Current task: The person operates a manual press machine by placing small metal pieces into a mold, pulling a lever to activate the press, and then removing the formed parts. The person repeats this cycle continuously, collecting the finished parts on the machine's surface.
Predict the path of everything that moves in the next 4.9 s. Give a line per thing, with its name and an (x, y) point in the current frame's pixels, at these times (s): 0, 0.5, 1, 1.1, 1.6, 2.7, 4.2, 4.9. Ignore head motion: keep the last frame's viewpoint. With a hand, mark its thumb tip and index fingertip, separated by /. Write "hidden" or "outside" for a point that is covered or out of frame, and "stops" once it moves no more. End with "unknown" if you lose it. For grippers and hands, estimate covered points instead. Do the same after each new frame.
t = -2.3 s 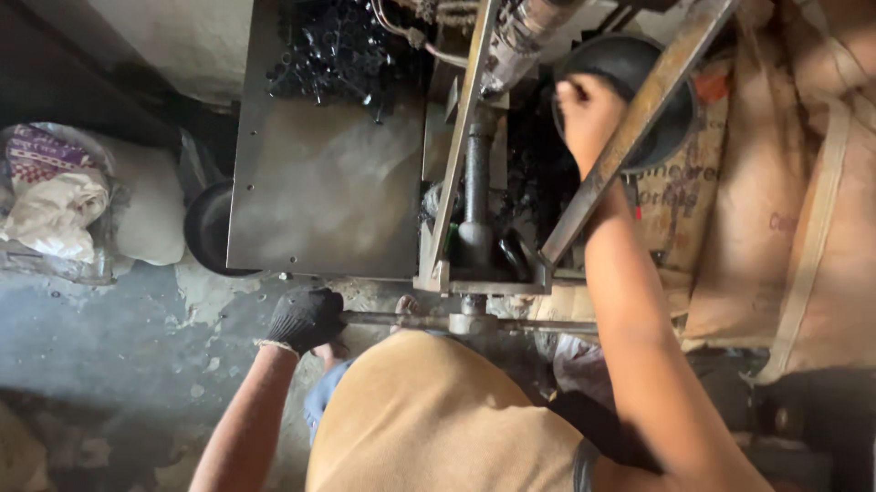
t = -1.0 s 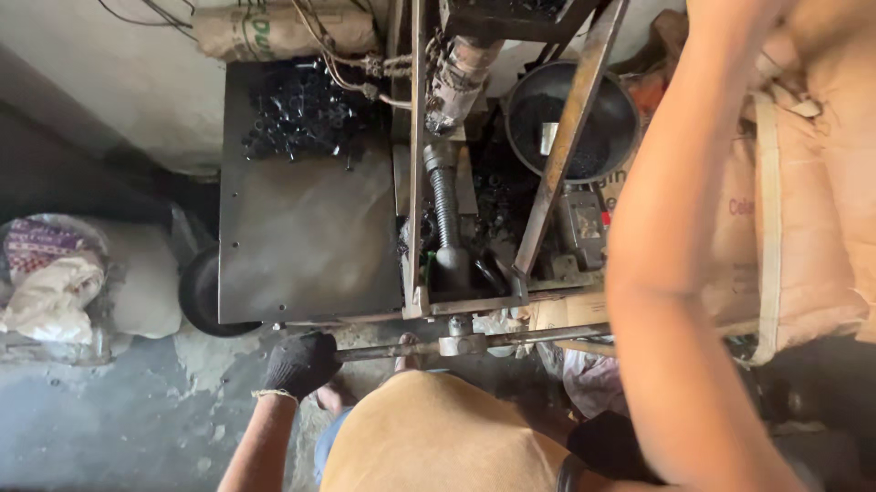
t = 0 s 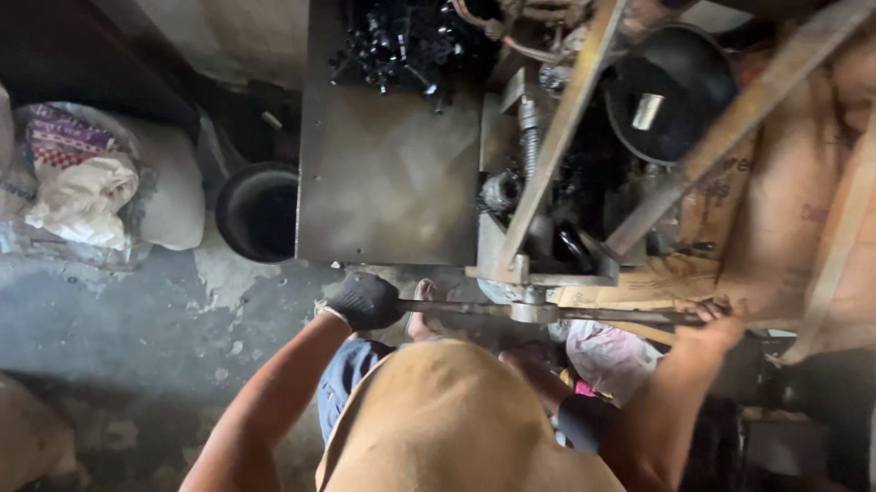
metal mold block: (537, 79) (537, 79) (537, 79) (537, 79) (537, 79) (505, 93) (405, 192) (397, 199)
left hand: (399, 312)/(384, 310) (430, 305)/(432, 289) (373, 263)/(377, 250) (372, 265)/(376, 251) (372, 266)/(377, 254) (519, 103)/(487, 77) (417, 215)/(406, 140) (396, 234)/(397, 160)
right hand: (753, 296)/(729, 298) (821, 352)/(758, 349) (422, 305)/(423, 294) (467, 304)/(468, 297) (771, 323)/(761, 309) (601, 98)/(592, 98) (608, 315)/(567, 297) (463, 262)/(454, 256)

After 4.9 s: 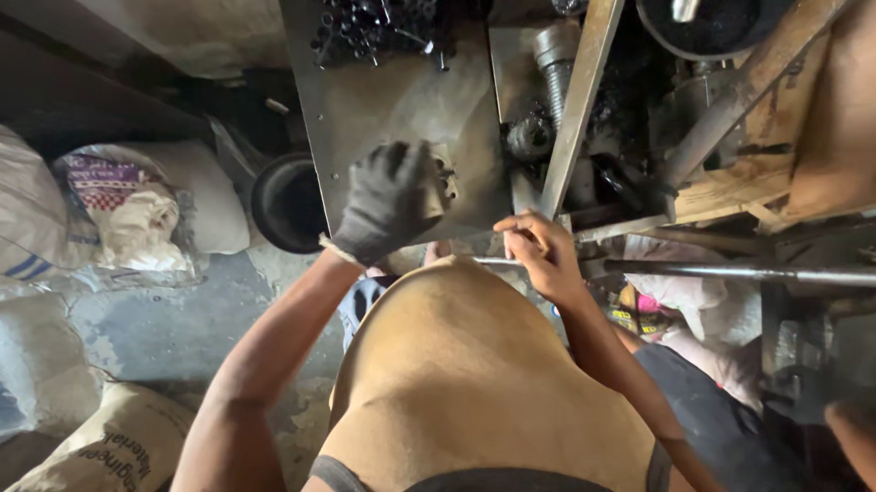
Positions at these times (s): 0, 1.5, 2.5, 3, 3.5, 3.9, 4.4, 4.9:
metal mold block: (427, 182) (395, 188) (394, 197) (422, 190) (508, 53) (520, 24) (532, 22) (541, 22)
left hand: (435, 218)/(420, 144) (389, 236)/(340, 165) (387, 235)/(365, 173) (433, 205)/(404, 173) (508, 83)/(477, 51) (503, 38)/(488, 10) (533, 41)/(518, 39) (521, 46)/(516, 31)
right hand: (511, 240)/(500, 233) (440, 200)/(434, 152) (420, 229)/(414, 169) (536, 230)/(546, 197) (609, 173)/(626, 154) (614, 174)/(622, 163) (625, 175)/(626, 174) (637, 166)/(635, 159)

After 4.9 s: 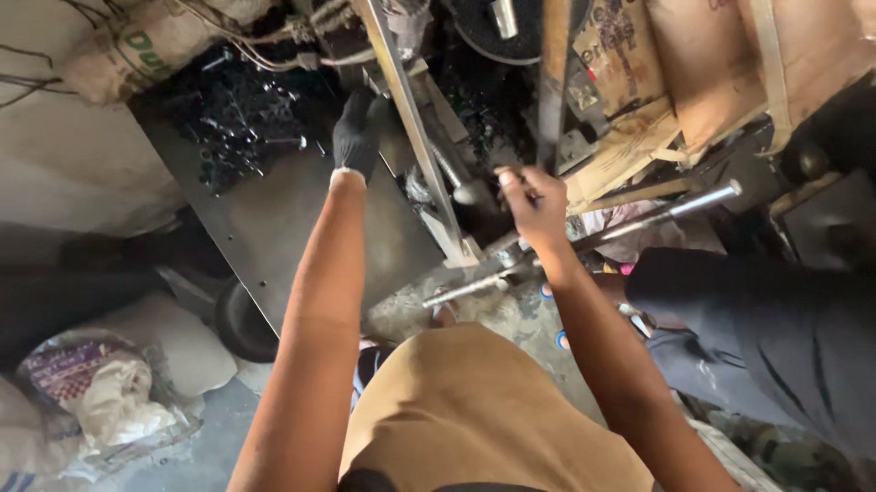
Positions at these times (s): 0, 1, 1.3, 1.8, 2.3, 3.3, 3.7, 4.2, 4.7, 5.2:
steel screw clamp handle bar: (527, 268) (514, 278) (518, 256) (535, 273) (510, 290) (479, 270) (487, 268) (495, 268) stops
left hand: (381, 107)/(373, 96) (345, 310)/(341, 293) (434, 322)/(429, 287) (448, 324)/(437, 320) (406, 353)/(393, 366) (436, 309)/(435, 306) (443, 311)/(440, 312) (461, 310)/(445, 322) stops
right hand: (513, 174)/(509, 168) (510, 310)/(490, 301) (726, 169)/(717, 172) (706, 158)/(715, 144) (640, 167)/(629, 169) (619, 84)/(624, 67) (574, 57)/(572, 46) (575, 65)/(572, 62) stops

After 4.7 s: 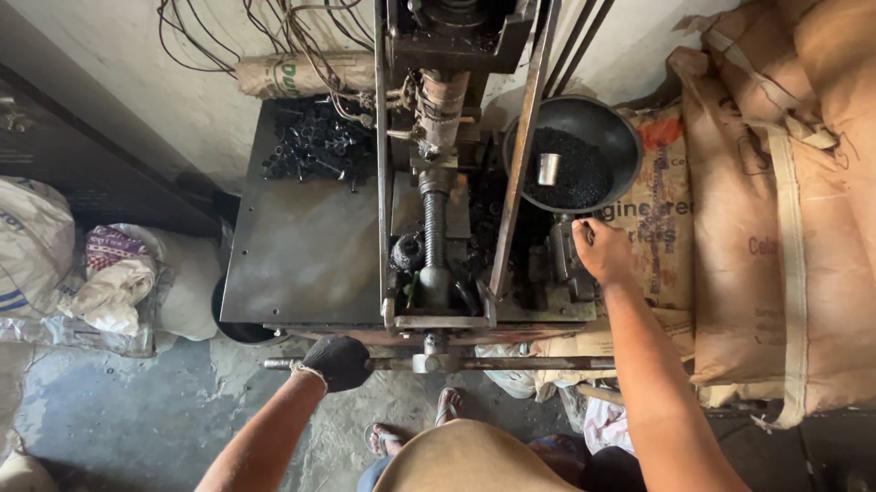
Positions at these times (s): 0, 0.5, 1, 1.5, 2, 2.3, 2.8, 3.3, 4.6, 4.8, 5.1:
steel screw clamp handle bar: (435, 364) (437, 366) (437, 364) (439, 365) (439, 362) (443, 361) (444, 352) stops
left hand: (369, 363)/(357, 370) (372, 366)/(355, 371) (372, 365)/(356, 368) (372, 365)/(358, 367) (373, 368)/(359, 366) (376, 363)/(361, 365) (378, 354)/(365, 356) (374, 357)/(361, 357) (350, 353)/(339, 349) stops
right hand: (575, 222)/(579, 222) (577, 223)/(580, 223) (580, 221)/(583, 221) (582, 220)/(586, 222) (588, 223)/(590, 228) (601, 220)/(596, 217) (604, 217)/(598, 221) (600, 295)/(607, 266) (604, 284)/(615, 269) (603, 283)/(617, 269) (605, 274)/(613, 251)

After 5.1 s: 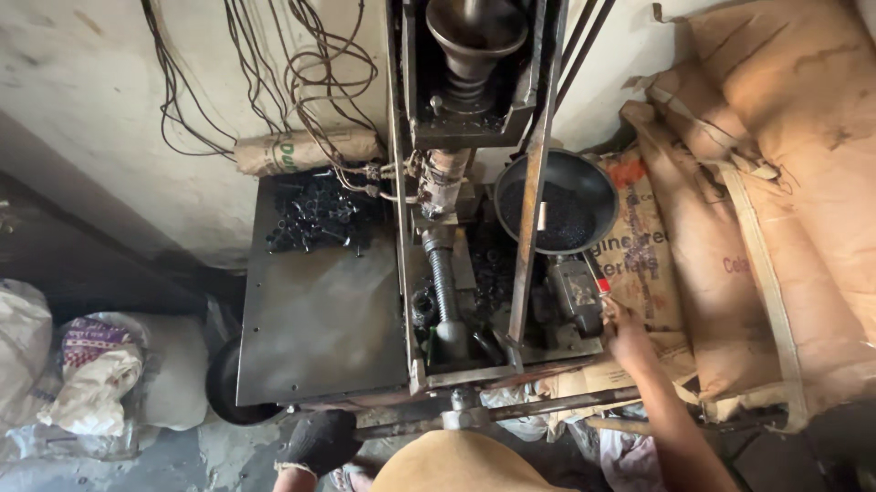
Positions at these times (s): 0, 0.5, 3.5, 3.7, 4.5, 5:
steel screw clamp handle bar: (465, 418) (461, 433) (470, 418) (471, 426) (478, 441) (478, 431)
small steel cup: (541, 216) (541, 216) hidden hidden (560, 232) (560, 232)
left hand: (359, 439)/(349, 432) (351, 449)/(342, 445) (363, 440)/(354, 436) (362, 443)/(354, 442) (371, 453)/(360, 455) (366, 450)/(359, 446)
right hand: (606, 316)/(609, 293) (583, 236)/(582, 230) unknown

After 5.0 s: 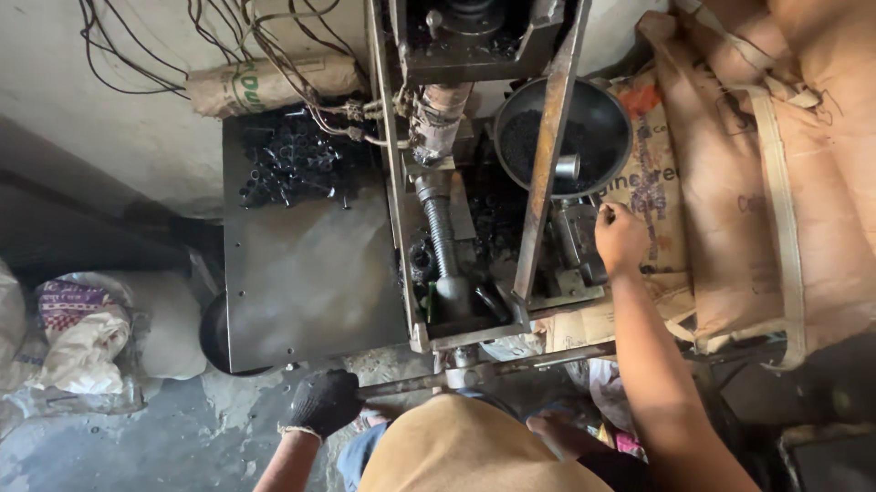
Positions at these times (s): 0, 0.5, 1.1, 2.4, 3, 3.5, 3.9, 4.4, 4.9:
steel screw clamp handle bar: (468, 374) (470, 383) (467, 358) (483, 380) (486, 360) (489, 370) (478, 382) (481, 375) (483, 371)
left hand: (358, 399)/(351, 395) (351, 398)/(342, 396) (360, 390)/(348, 388) (356, 409)/(347, 404) (359, 395)/(346, 396) (359, 396)/(349, 398) (391, 392)/(389, 380) (309, 359)/(314, 348) (316, 359)/(323, 348)
right hand: (604, 206)/(606, 204) (605, 206)/(608, 206) (594, 200)/(601, 201) (477, 151)/(475, 145) (680, 213)/(697, 200) (717, 305)/(697, 319) (740, 357)/(703, 370) (352, 416)/(343, 397) (637, 331)/(616, 330)

